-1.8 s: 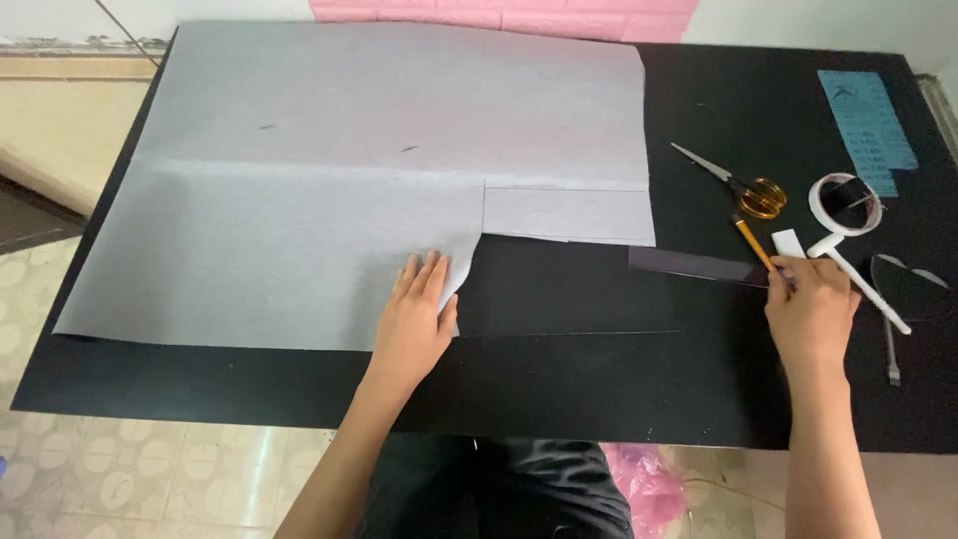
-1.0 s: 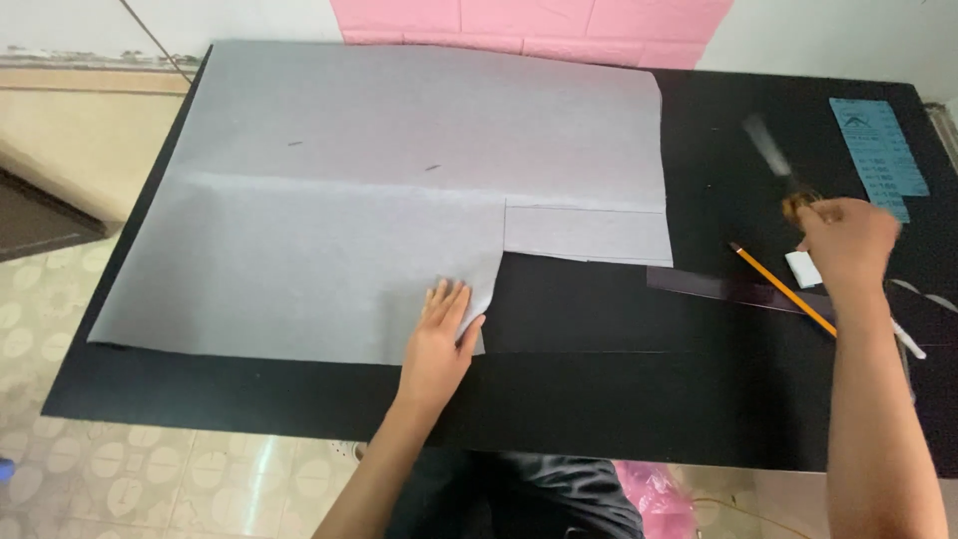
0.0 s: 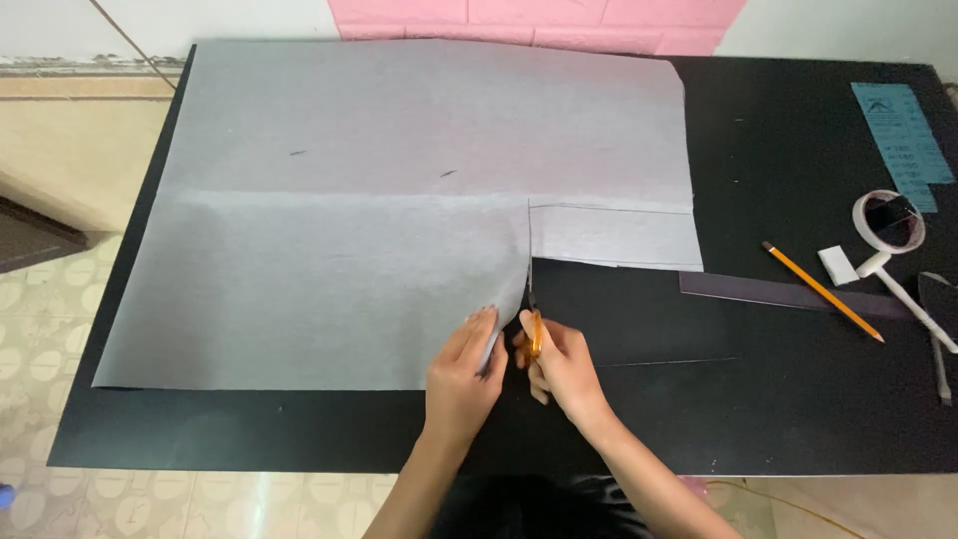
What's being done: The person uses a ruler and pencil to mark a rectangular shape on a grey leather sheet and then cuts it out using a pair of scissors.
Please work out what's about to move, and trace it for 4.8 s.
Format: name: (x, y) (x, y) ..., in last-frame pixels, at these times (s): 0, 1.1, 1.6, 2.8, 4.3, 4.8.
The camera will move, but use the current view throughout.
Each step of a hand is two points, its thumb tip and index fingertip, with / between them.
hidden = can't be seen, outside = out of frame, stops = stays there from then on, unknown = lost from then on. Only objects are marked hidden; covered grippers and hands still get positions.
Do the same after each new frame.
orange-handled scissors: (533, 308) (533, 285) (534, 287) (532, 297) stops
right hand: (521, 313)/(512, 347) (526, 293)/(514, 329) (526, 294)/(515, 331) (523, 306)/(516, 337) stops

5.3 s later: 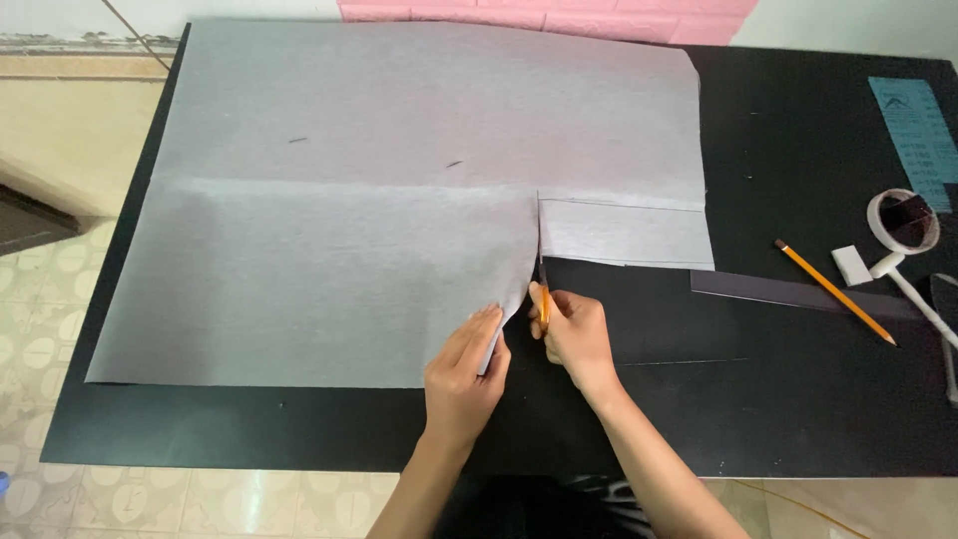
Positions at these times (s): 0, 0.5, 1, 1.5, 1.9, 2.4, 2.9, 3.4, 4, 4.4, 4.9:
orange-handled scissors: (542, 275) (542, 274) (542, 275) (569, 353) (850, 282) (863, 283) (800, 211) (779, 162) (801, 161) (854, 173) (838, 215)
grey leather sheet: (416, 195) (414, 194) (415, 196) (419, 193) (440, 180) (423, 172) (420, 190) (429, 192) stops
translucent plastic ruler: (808, 295) (808, 295) (808, 295) (808, 295) (808, 295) (833, 312) (823, 309) stops
left hand: (499, 333)/(503, 310) (495, 332)/(500, 314) (497, 332)/(500, 314) (501, 331)/(503, 310) (587, 325)/(583, 293) (613, 245)/(601, 237) (595, 218)/(601, 221) (716, 303)/(712, 297) (660, 210)/(652, 205) (661, 227)/(649, 217) (709, 243)/(697, 237)
right hand: (533, 285)/(528, 315) (531, 281)/(538, 323) (534, 284)/(539, 326) (565, 367)/(586, 403) (795, 296)/(797, 302) (819, 299)/(817, 298) (755, 220)/(751, 235) (729, 198)/(741, 196) (766, 192)/(776, 197) (851, 184)/(868, 218) (845, 219)/(894, 239)

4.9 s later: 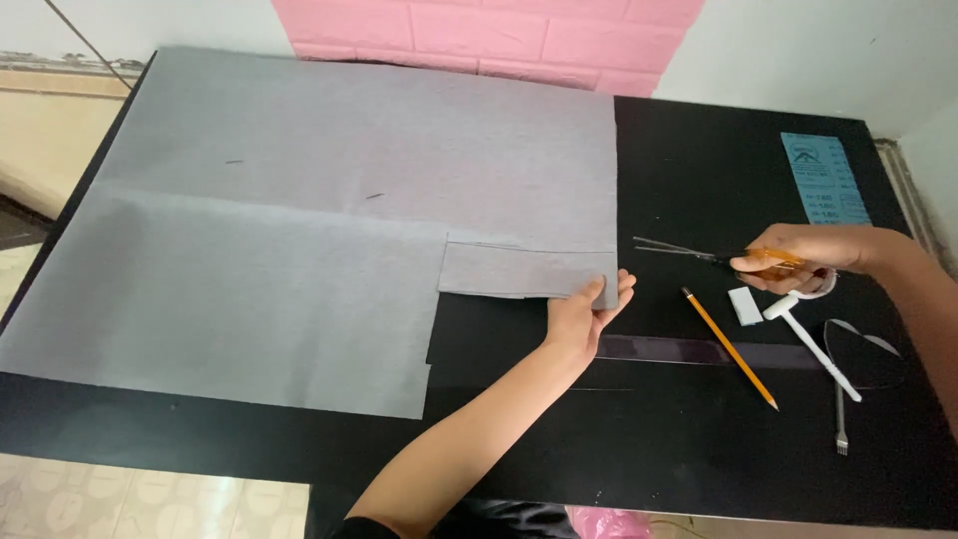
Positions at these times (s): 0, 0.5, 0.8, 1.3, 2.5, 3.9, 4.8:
orange-handled scissors: (724, 259) (681, 259) (694, 251) (674, 262) stops
right hand: (728, 263)/(774, 284) (686, 267)/(729, 280) (708, 250)/(743, 275) (685, 273)/(723, 285) (669, 270)/(707, 284) stops

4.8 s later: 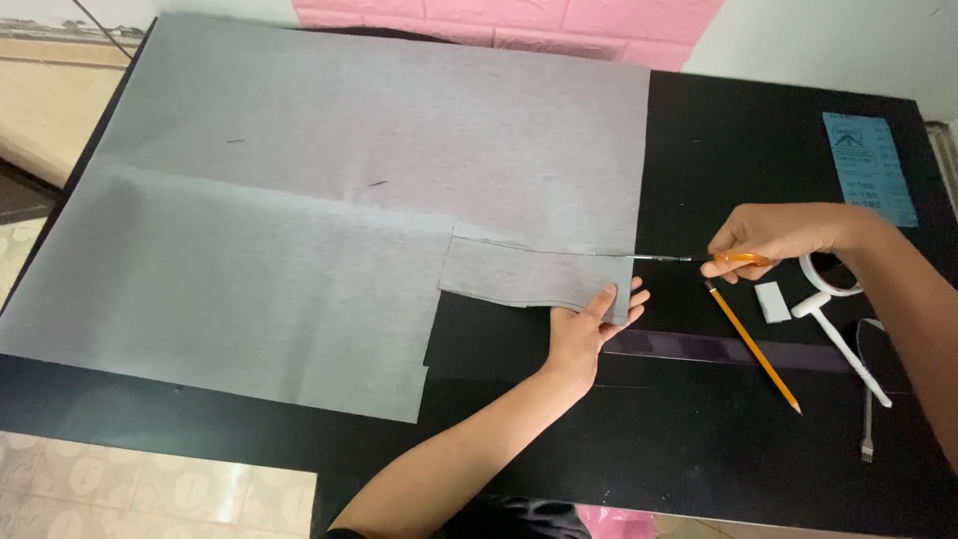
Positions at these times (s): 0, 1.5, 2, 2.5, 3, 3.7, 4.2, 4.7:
orange-handled scissors: (692, 259) (686, 254) (665, 250) stops
right hand: (698, 273)/(743, 282) (691, 269)/(740, 276) (665, 266)/(715, 273) stops

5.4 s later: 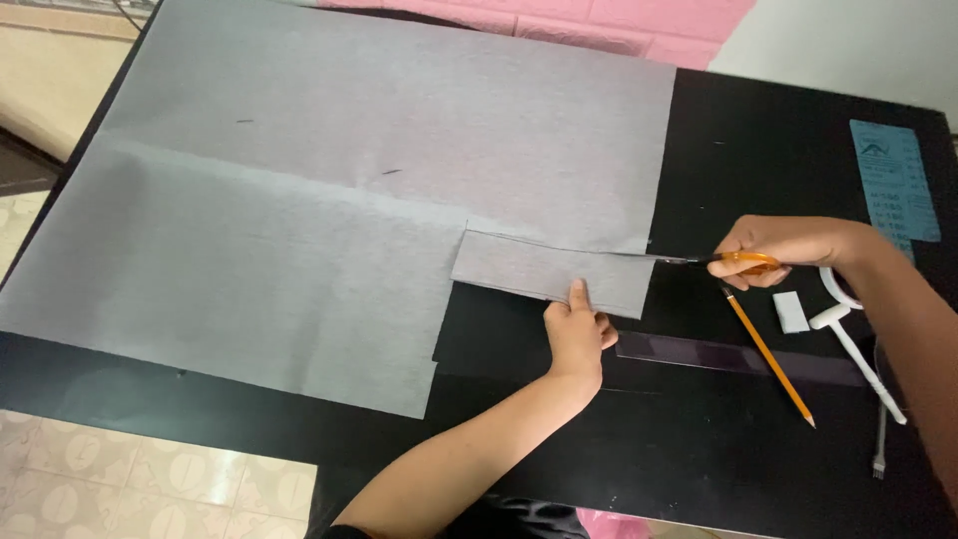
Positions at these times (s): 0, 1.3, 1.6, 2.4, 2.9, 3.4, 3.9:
orange-handled scissors: (695, 259) (653, 242) stops
left hand: (577, 282)/(579, 313) (574, 280)/(593, 318) stops
right hand: (705, 269)/(752, 286) (658, 253)/(679, 285) (657, 257)/(686, 284) (660, 258)/(694, 281) stops

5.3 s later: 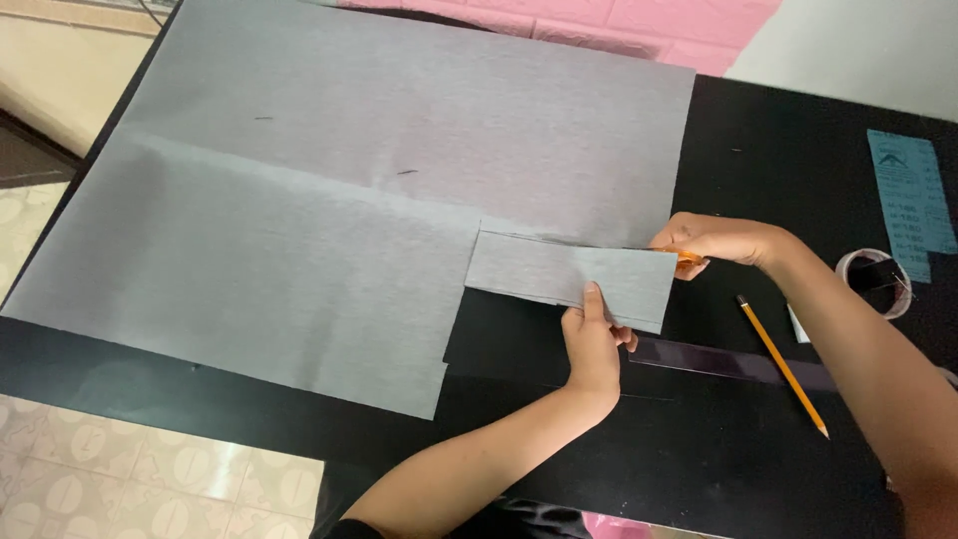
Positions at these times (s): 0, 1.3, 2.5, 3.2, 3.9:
orange-handled scissors: (657, 250) (665, 254) (616, 245) (605, 246) (605, 246)
right hand: (639, 261)/(676, 276) (638, 261)/(688, 272) (624, 253)/(655, 261) (613, 253)/(633, 277) (616, 254)/(641, 277)

